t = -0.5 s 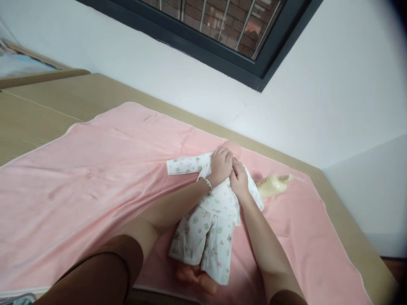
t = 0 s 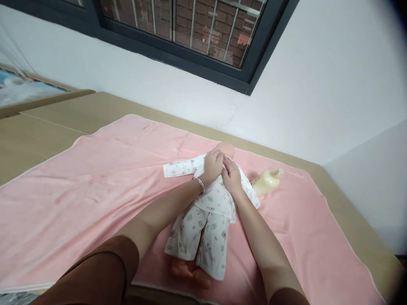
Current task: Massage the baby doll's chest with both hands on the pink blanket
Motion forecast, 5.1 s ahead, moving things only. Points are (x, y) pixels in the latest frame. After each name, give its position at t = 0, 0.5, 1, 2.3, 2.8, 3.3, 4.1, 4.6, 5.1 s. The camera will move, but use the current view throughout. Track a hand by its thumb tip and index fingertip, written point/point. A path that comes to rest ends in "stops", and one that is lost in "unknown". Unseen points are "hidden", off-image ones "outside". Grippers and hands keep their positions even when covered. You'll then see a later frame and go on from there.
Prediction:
left hand: (219, 153)/(225, 157) (221, 154)/(224, 158) (217, 156)/(218, 149) (222, 167)/(227, 161) (220, 163)/(225, 160) (229, 178)/(235, 168) (214, 161)/(219, 158) (215, 165)/(216, 158) (216, 165)/(217, 158)
right hand: (221, 168)/(218, 159) (220, 167)/(218, 159) (220, 171)/(225, 161) (216, 173)/(211, 161) (224, 168)/(226, 161) (219, 169)/(220, 158) (219, 170)/(217, 163) (220, 167)/(225, 159) (221, 167)/(227, 160)

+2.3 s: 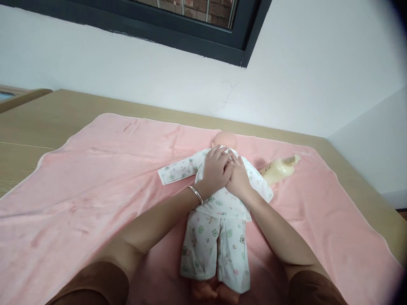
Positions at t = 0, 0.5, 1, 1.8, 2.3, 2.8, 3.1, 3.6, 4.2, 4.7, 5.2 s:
left hand: (229, 163)/(234, 155) (227, 159)/(231, 155) (239, 176)/(244, 162) (218, 158)/(223, 152) (219, 161)/(218, 152) (220, 160)/(220, 152) (221, 164)/(222, 160) (221, 162)/(220, 161) (219, 162)/(218, 159) (218, 161)/(220, 151) (217, 161)/(219, 154)
right hand: (222, 170)/(213, 157) (230, 163)/(230, 153) (224, 164)/(223, 152) (225, 167)/(221, 158) (225, 163)/(229, 151) (227, 162)/(232, 152) (227, 165)/(231, 158) (227, 164)/(228, 155) (224, 164)/(226, 152) (225, 163)/(225, 152) (225, 164)/(227, 155)

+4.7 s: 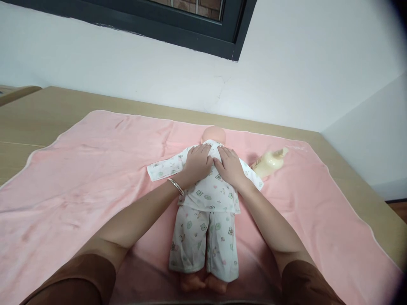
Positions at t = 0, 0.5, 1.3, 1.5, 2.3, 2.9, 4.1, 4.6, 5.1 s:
left hand: (208, 156)/(211, 147) (208, 157)/(210, 150) (208, 157)/(211, 149) (208, 158)/(209, 154) (210, 157)/(206, 147) (211, 158)/(205, 147) (211, 159)/(211, 160) (212, 158)/(211, 158) (213, 157)/(211, 153)

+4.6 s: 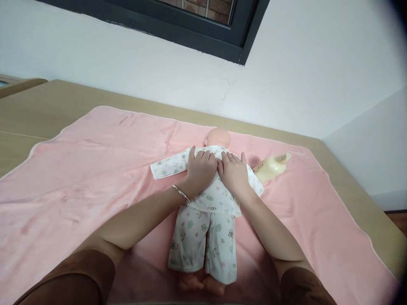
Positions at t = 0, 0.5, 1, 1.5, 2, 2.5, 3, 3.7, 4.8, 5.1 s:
left hand: (216, 160)/(214, 159) (216, 159)/(214, 154) (216, 159)/(210, 151) (215, 159)/(211, 148) (215, 159)/(212, 149) (217, 159)/(216, 151) (215, 158)/(215, 150) (214, 159)/(215, 158) (212, 158)/(209, 142) (210, 156)/(211, 144)

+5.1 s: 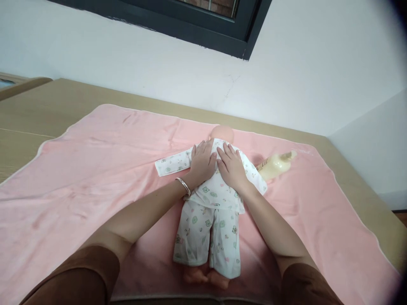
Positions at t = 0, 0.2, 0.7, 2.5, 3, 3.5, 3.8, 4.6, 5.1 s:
left hand: (213, 153)/(214, 141) (215, 154)/(218, 146) (222, 157)/(223, 144) (234, 153)/(254, 158) (250, 163)/(283, 165) unknown
right hand: (219, 159)/(217, 148) (219, 159)/(216, 148) (264, 155)/(263, 137) (265, 158)/(263, 142) (223, 276)/(235, 218) (220, 234)/(223, 185) (214, 185)/(209, 160) (217, 164)/(212, 152) (224, 157)/(229, 148)

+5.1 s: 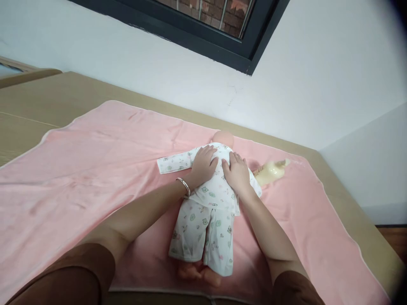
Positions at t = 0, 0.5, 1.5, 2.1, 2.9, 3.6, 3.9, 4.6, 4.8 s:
left hand: (216, 157)/(218, 150) (217, 157)/(218, 149) (219, 158)/(216, 155) (219, 158)/(217, 158) (218, 156)/(214, 154) (220, 162)/(220, 152) (219, 159)/(217, 148) (221, 159)/(221, 154) (221, 160)/(220, 157)

